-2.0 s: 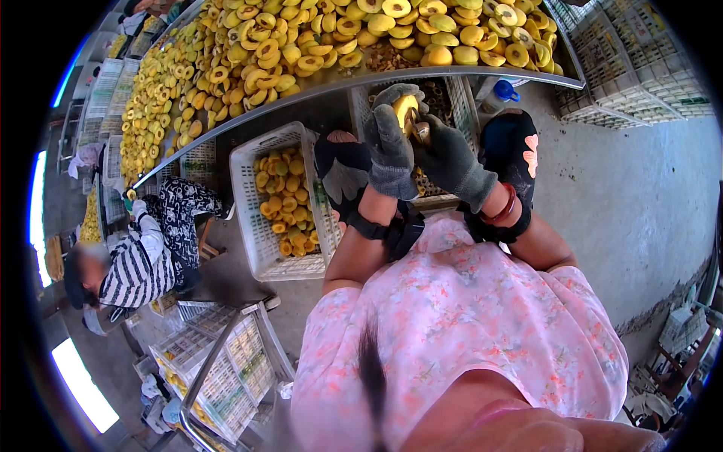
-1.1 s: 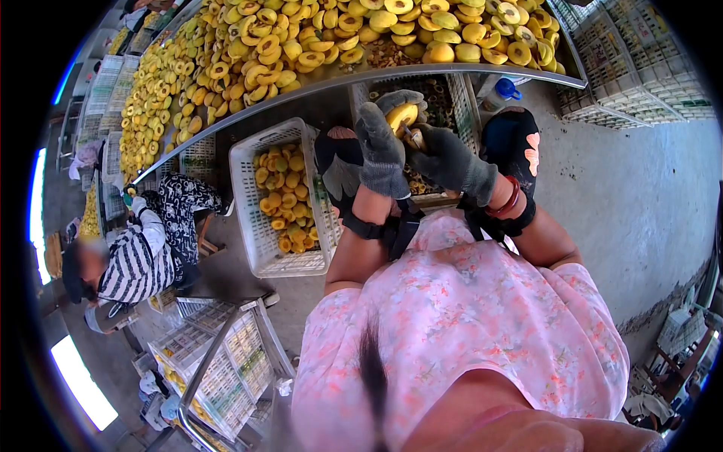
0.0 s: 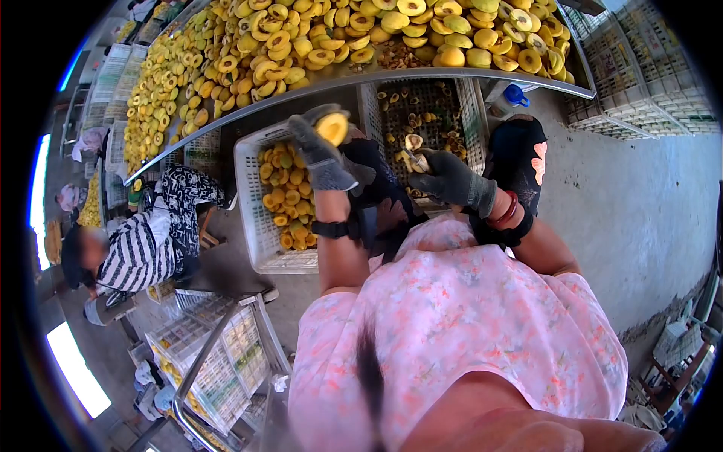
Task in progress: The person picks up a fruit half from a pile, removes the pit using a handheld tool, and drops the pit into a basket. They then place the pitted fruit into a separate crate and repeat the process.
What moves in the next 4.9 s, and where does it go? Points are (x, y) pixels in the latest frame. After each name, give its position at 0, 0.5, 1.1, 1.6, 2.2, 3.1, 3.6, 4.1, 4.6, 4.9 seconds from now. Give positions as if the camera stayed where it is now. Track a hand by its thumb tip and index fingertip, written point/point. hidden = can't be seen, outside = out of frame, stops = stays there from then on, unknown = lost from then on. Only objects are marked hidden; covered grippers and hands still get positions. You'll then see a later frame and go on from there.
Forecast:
wooden-handled pitting tool: (418, 162) (423, 151) (431, 121) (425, 122) (428, 149) (442, 115) (452, 105) (436, 129) (431, 154) (429, 151)
yellow peach half: hidden hidden (376, 58) (412, 99) hidden hidden hidden hidden hidden hidden
yellow peach half: hidden hidden hidden hidden hidden (378, 45) (420, 105) (423, 111) (414, 116) (274, 142)
peach pit: hidden hidden hidden hidden hidden hidden (422, 106) (430, 115) (420, 138) (425, 136)
left hand: (293, 116)/(332, 108) (350, 52)/(332, 61) (384, 58)/(378, 52) (405, 98)/(416, 89) (288, 116)/(271, 117) (377, 52)/(373, 38) (416, 101)/(412, 85) (416, 109)/(418, 94) (394, 105)/(409, 98) (276, 126)/(260, 129)
right hand: (411, 181)/(409, 173) (416, 162)/(420, 164) (422, 133)/(430, 123) (416, 138)/(422, 127) (423, 164)/(426, 165) (432, 124)/(436, 125) (437, 115)/(436, 106) (427, 144)/(434, 132) (426, 174)/(426, 175) (422, 166)/(424, 165)

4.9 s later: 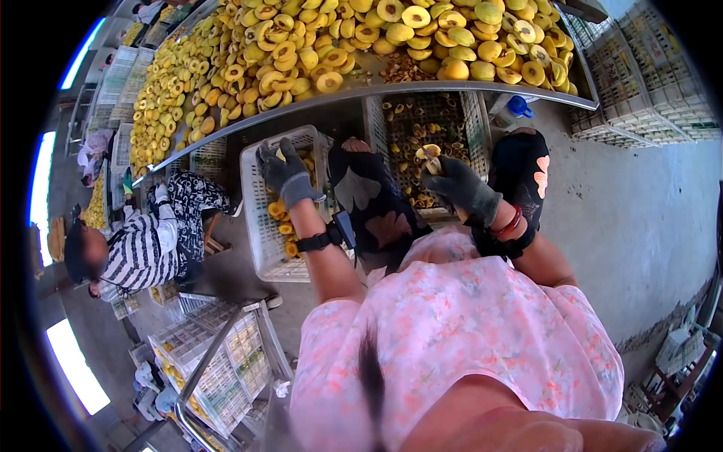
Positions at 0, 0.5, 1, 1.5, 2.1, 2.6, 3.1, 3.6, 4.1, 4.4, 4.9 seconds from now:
wooden-handled pitting tool: (433, 166) (436, 164) (435, 153) (438, 132) (442, 137) (439, 143) (441, 156) (438, 164) (439, 160) (435, 154) (429, 145)
yellow peach half: (329, 81) (364, 60) (386, 50) (402, 83) (430, 116) (433, 120) (441, 131) hidden hidden hidden hidden
yellow peach half: hidden hidden hidden (371, 68) (371, 68) (371, 68) (371, 68) (371, 68) (371, 68) (374, 64) (404, 106)
peach pit: hidden hidden hidden (403, 88) (416, 104) (428, 121) (440, 137) (437, 147) hidden hidden hidden
left hand: (282, 139)/(266, 141) (333, 55)/(313, 53) (392, 57)/(371, 47) (389, 77)/(403, 75) (426, 115)/(425, 101) (431, 119)/(427, 105) (432, 125)/(437, 117) (276, 131)/(265, 134) (377, 70)/(351, 56) (382, 67)/(362, 53) (403, 97)/(395, 90)
right hand: (425, 181)/(427, 181) (430, 183)/(432, 183) (426, 167)/(433, 161) (430, 145)/(432, 141) (434, 154)/(434, 144) (434, 159)/(434, 154) (435, 174)/(437, 177) (431, 179)/(437, 180) (429, 171)/(434, 175) (428, 168)/(433, 170) (417, 160)/(421, 161)

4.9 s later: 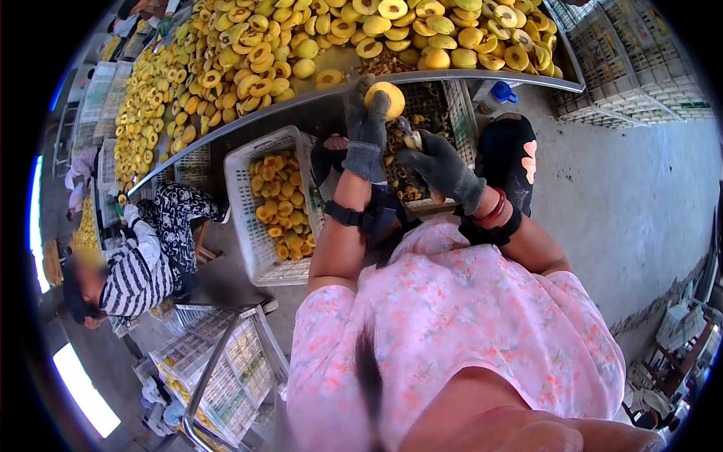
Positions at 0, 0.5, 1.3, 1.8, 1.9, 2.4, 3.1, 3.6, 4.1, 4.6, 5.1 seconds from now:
wooden-handled pitting tool: (412, 139) (420, 141) (416, 140) (413, 151) (411, 152) (405, 160) (361, 244) (449, 308) (415, 131) (422, 133) (423, 134)
yellow peach half: (384, 101) (401, 121) (406, 118) (406, 128) (403, 127) (388, 127) hidden hidden hidden hidden hidden
yellow peach half: (329, 78) (329, 78) (329, 78) (329, 78) (329, 78) (329, 78) (329, 78) (337, 62) (381, 108) (405, 113) (389, 109)
peach pit: hidden hidden hidden hidden hidden hidden hidden hidden (381, 108) (408, 118) hidden
left hand: (382, 91)/(374, 84) (394, 114)/(384, 106) (402, 120)/(402, 101) (392, 123)/(406, 108) (387, 120)/(401, 107) (361, 116)/(392, 107) (303, 84)/(286, 86) (343, 65)/(319, 55) (364, 105)/(369, 91) (399, 116)/(386, 97) (393, 109)/(368, 95)
right hand: (401, 155)/(406, 156) (409, 154)/(405, 148) (409, 153)/(408, 157) (406, 168)/(407, 175) (403, 169)/(404, 176) (398, 182)/(391, 178) (403, 268)/(376, 230) (445, 298)/(438, 271) (407, 145)/(423, 130) (413, 148)/(418, 139) (413, 151)/(418, 145)

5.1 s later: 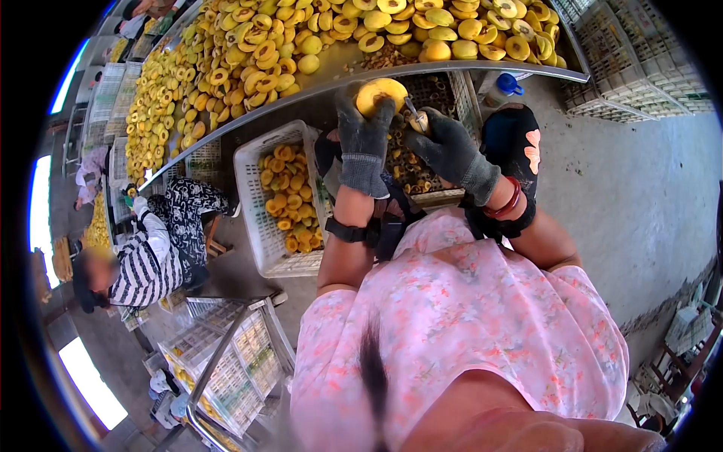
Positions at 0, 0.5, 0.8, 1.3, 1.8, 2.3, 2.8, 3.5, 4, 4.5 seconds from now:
wooden-handled pitting tool: (418, 121) (417, 121) (415, 124) (414, 137) (410, 151) (423, 140) (426, 108) (424, 115) (420, 125) (413, 131)
yellow peach half: (381, 97) (404, 97) (406, 97) (404, 110) (258, 133) hidden hidden hidden hidden hidden
yellow peach half: (371, 42) (371, 42) (371, 42) (371, 42) (371, 42) (371, 41) (373, 43) (400, 99) (406, 101) (405, 105)
left hand: (387, 98)/(363, 86) (397, 104)/(390, 83) (395, 107)/(397, 84) (394, 114)/(404, 96) (263, 125)/(247, 131) (371, 41)/(353, 50) (376, 40)/(369, 36) (400, 102)/(393, 82) (402, 103)/(402, 86) (400, 108)/(401, 90)
right hand: (407, 137)/(414, 132) (408, 131)/(405, 120) (405, 137)/(401, 138) (413, 153)/(411, 155) (408, 167)/(410, 161) (417, 152)/(425, 152) (419, 123)/(427, 117) (414, 130)/(421, 115) (415, 142)/(414, 145) (409, 151)/(407, 152)

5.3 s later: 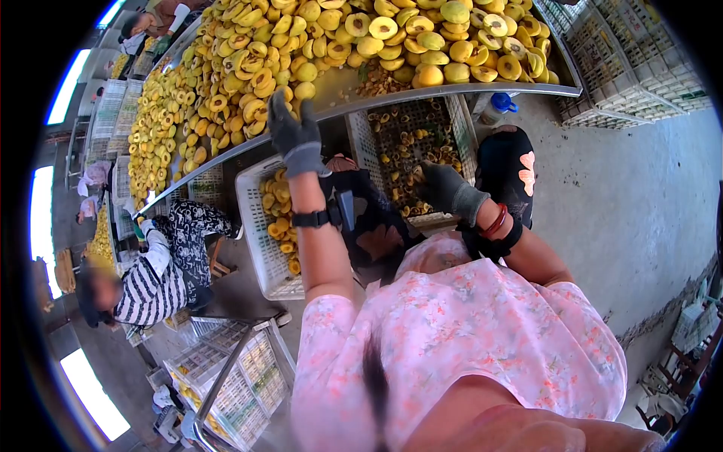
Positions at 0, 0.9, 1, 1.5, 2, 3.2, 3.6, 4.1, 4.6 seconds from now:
wooden-handled pitting tool: (419, 173) (426, 149) (422, 138) (415, 146) (424, 143) (407, 160) (398, 172) (406, 181) (418, 170)
yellow peach half: hidden (362, 63) (366, 77) (391, 132) (395, 131) (392, 135) (382, 141) hidden hidden
yellow peach half: hidden hidden hidden (347, 100) (347, 100) (347, 100) (347, 100) (347, 100) (353, 85)
peach pit: hidden hidden hidden hidden hidden hidden (384, 161) (400, 168) (414, 158)
left hand: (308, 98)/(280, 91) (371, 65)/(358, 57) (374, 77)/(365, 68) (388, 139)/(385, 114) (400, 144)/(387, 115) (387, 142)/(386, 118) (363, 140)/(385, 123) (284, 127)/(264, 126) (363, 92)/(347, 79)
right hand: (416, 190)/(419, 183) (422, 165)/(427, 151) (416, 153)/(424, 144) (403, 159)/(416, 145) (410, 157)/(413, 142) (400, 178)/(398, 181) (395, 196)/(395, 196) (404, 190)/(409, 188) (416, 178)/(420, 167)

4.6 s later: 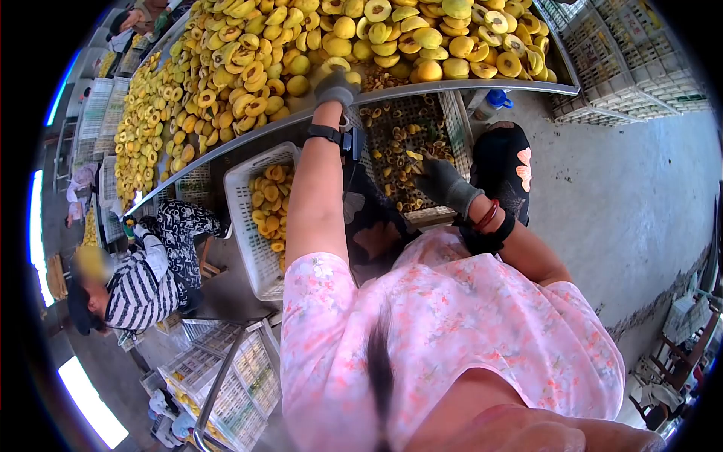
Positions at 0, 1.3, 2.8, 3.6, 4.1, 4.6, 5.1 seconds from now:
wooden-handled pitting tool: (417, 167) (407, 146) (396, 178) (389, 166) (394, 159) (412, 149) (411, 128)
yellow peach half: (351, 79) (383, 147) (383, 161) (320, 166) (276, 166) hidden hidden
yellow peach half: (336, 66) (336, 66) (336, 66) (336, 66) (336, 66) (332, 67) (350, 79)
left hand: (359, 87)/(342, 73) (354, 133)/(382, 115) (351, 131)/(390, 134) (287, 159)/(325, 143) (257, 166)/(262, 162) (331, 71)/(318, 56) (352, 77)/(351, 72)
right hand: (416, 175)/(419, 165) (398, 162)/(404, 140) (390, 200)/(385, 193) (389, 183)/(392, 165) (389, 170)/(396, 149) (406, 160)/(413, 143) (402, 141)/(409, 131)

